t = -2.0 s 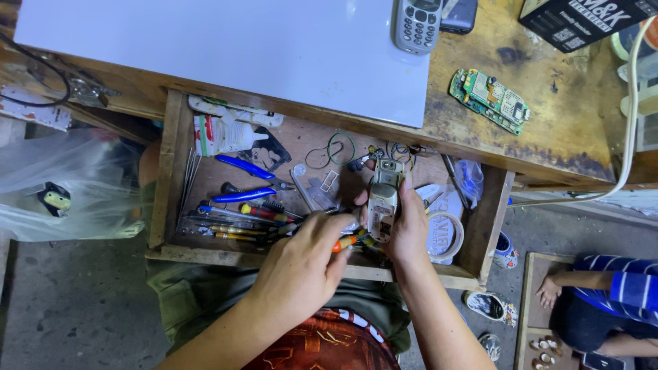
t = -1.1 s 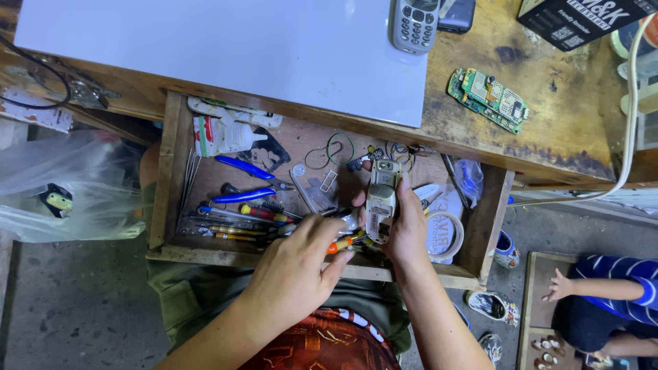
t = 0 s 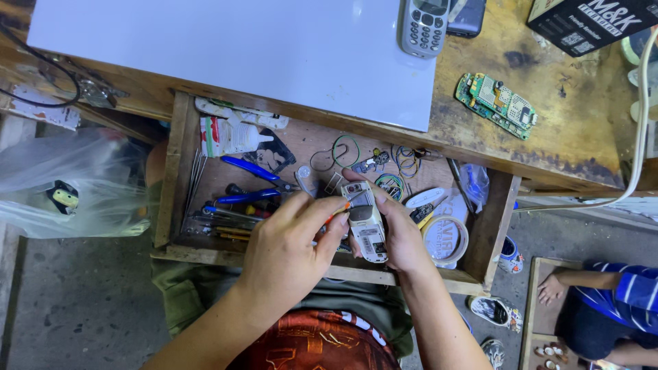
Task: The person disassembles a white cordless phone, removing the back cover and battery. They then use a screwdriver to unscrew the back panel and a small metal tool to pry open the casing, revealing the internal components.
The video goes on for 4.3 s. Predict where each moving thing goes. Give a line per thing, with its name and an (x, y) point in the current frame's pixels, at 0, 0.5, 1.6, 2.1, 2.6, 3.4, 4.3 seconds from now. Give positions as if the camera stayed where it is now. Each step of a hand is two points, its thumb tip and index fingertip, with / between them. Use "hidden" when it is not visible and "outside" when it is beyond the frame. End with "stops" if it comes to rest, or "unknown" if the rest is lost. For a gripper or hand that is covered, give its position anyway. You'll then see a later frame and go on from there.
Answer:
orange screwdriver with yellow cap: (331, 219) (308, 219) hidden (321, 224) (322, 220) (328, 222) (315, 216)
left hand: (343, 221)/(342, 202) (338, 231)/(343, 213) (341, 233)/(340, 219) (343, 215)/(335, 203) (330, 212)/(325, 196) (340, 227)/(330, 212) (328, 217)/(322, 207)
right hand: (379, 196)/(348, 174) (371, 200)/(341, 182) (368, 203)/(339, 186) (371, 202)/(345, 181) (371, 202)/(345, 179) (371, 201)/(346, 180) (387, 191)/(350, 177)

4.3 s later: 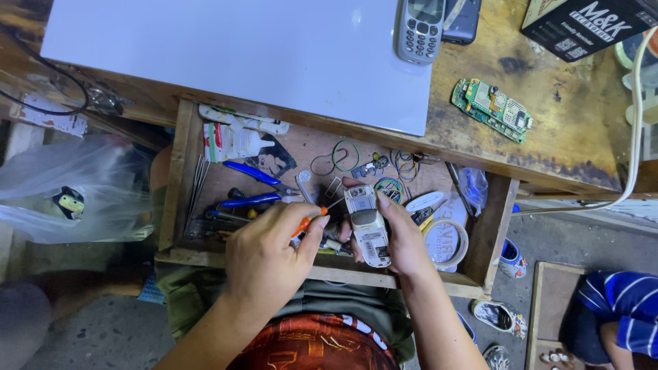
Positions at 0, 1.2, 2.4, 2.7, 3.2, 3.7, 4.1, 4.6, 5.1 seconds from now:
left hand: (322, 222)/(315, 212) (320, 223)/(314, 217) (321, 228)/(314, 219) (311, 206)/(310, 196) (318, 217)/(315, 205) (323, 218)/(318, 201) (322, 223)/(309, 189) (319, 217)/(308, 197) (319, 215)/(309, 204)
right hand: (382, 194)/(346, 181) (367, 207)/(338, 203) (368, 207)/(337, 202) (366, 208)/(336, 203) (369, 205)/(338, 195) stops

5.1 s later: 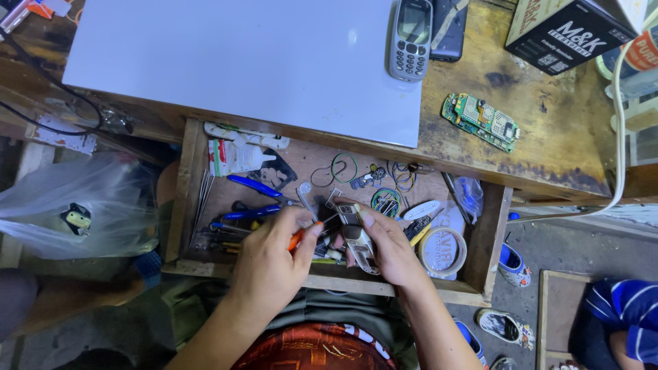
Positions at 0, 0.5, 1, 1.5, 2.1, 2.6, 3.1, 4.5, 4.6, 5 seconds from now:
white phone body: (356, 238) (357, 239) (384, 236) (382, 229) (374, 221) (369, 216) stops
orange screwdriver with yellow cap: (300, 237) (299, 239) (278, 230) (286, 233) (288, 235) (288, 234) (276, 238) stops
left hand: (317, 227)/(307, 216) (316, 228)/(311, 220) (292, 219)/(285, 214) (303, 225)/(294, 221) (304, 227)/(295, 223) (307, 228)/(296, 223) (345, 252)/(341, 237) (335, 238)/(343, 228) (333, 238)/(338, 227) (346, 248)/(348, 230)
right hand: (367, 216)/(338, 206) (368, 215)/(339, 205) (399, 205)/(355, 199) (398, 199)/(357, 190) (395, 208)/(378, 173) (369, 208)/(386, 183) (367, 207)/(376, 179) (375, 203)/(381, 200) (375, 203)/(380, 200) (393, 199)/(382, 175)

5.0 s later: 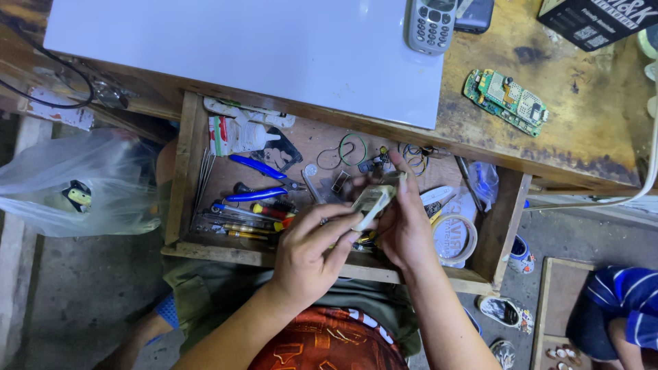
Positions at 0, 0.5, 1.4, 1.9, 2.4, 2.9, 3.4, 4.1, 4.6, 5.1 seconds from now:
white phone body: (374, 201) (391, 210) (386, 218) (385, 217) (382, 223) (403, 220) (410, 215) (405, 213) (408, 239) (402, 243)
blue-handled cutting pliers: (266, 181) (266, 181) (266, 181) (266, 181) (266, 181) (266, 181) (266, 181) (266, 181) (285, 179) (295, 183)
white glue bottle with red and green label: (242, 136) (242, 136) (242, 136) (242, 136) (242, 136) (242, 136) (242, 136) (242, 136) (258, 135) (263, 143)
left hand: (355, 232)/(357, 215) (366, 254)/(360, 227) (378, 273)/(382, 221) (377, 272)/(383, 219) (378, 274)/(376, 221) (297, 199)/(306, 188) (274, 197)/(268, 184) (220, 203)/(218, 182) (214, 205)/(210, 201) (228, 211)/(221, 191)
right hand: (405, 182)/(393, 156) (421, 194)/(406, 153) (419, 187)/(383, 176) (419, 187)/(382, 174) (417, 184)/(378, 177) (438, 179)/(394, 172) (444, 178)/(404, 167) (440, 176)/(399, 167) (456, 206)/(409, 190) (450, 216)/(399, 198)

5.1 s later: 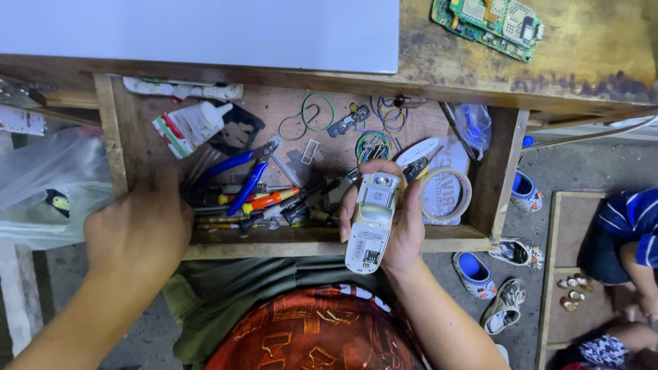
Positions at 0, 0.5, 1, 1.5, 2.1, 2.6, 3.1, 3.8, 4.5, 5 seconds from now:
white phone body: (372, 222) (367, 220) (364, 218) (360, 215) (361, 213) (362, 213) (361, 213) (358, 212) (356, 212) (363, 212)
metal tweezers: hidden (234, 234) (285, 242) (318, 245) (329, 257) (331, 267) (322, 262) (317, 255) (316, 247) (262, 233)
left hand: (178, 208)/(166, 187) (248, 252)/(263, 225) (326, 245)/(306, 231) (351, 241)/(331, 225) (360, 245)/(341, 238) (362, 250)/(344, 249) (359, 248)/(335, 244) (353, 241)/(329, 236) (350, 236)/(328, 231) (302, 231)/(279, 222)
right hand: (424, 184)/(365, 169) (416, 178)/(358, 165) (410, 171)/(352, 163) (406, 169)/(347, 165) (407, 167)/(346, 165) (407, 164)/(346, 164) (402, 162)/(344, 165) (398, 161)/(340, 165) (396, 160)/(338, 165) (404, 163)/(345, 160)

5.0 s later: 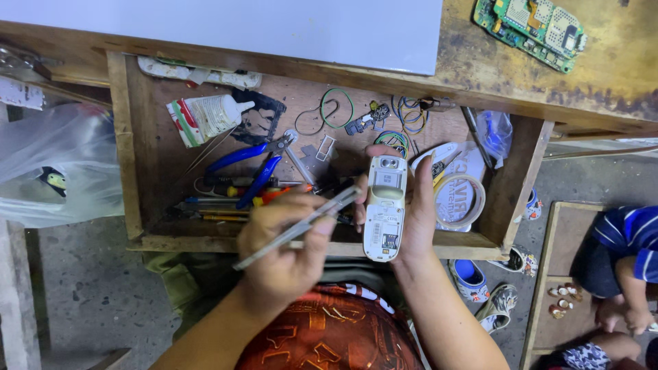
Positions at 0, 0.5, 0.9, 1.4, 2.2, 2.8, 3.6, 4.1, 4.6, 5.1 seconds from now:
white phone body: (385, 208) (392, 203) (391, 198) (385, 195) (391, 195) (388, 193) stops
orange screwdriver with yellow cap: (286, 192) (286, 192) (286, 192) (284, 195) (297, 234) (342, 259) (341, 254) (353, 268) (346, 257) (347, 251)
metal tweezers: (298, 228) (236, 182) (185, 152) (255, 162) stops
left hand: (327, 225)/(303, 213) (265, 177)/(260, 160) (196, 170)/(181, 148) (267, 208)/(257, 193) (295, 248)/(276, 224) (356, 263)/(316, 263) (350, 259)/(315, 259) (356, 283)/(334, 282) (359, 278)/(318, 269) (364, 259)/(323, 253)
right hand: (433, 160)/(371, 152) (426, 163)/(371, 146) (421, 159)/(368, 150) (417, 158)/(362, 148) (422, 155)/(366, 147) stops

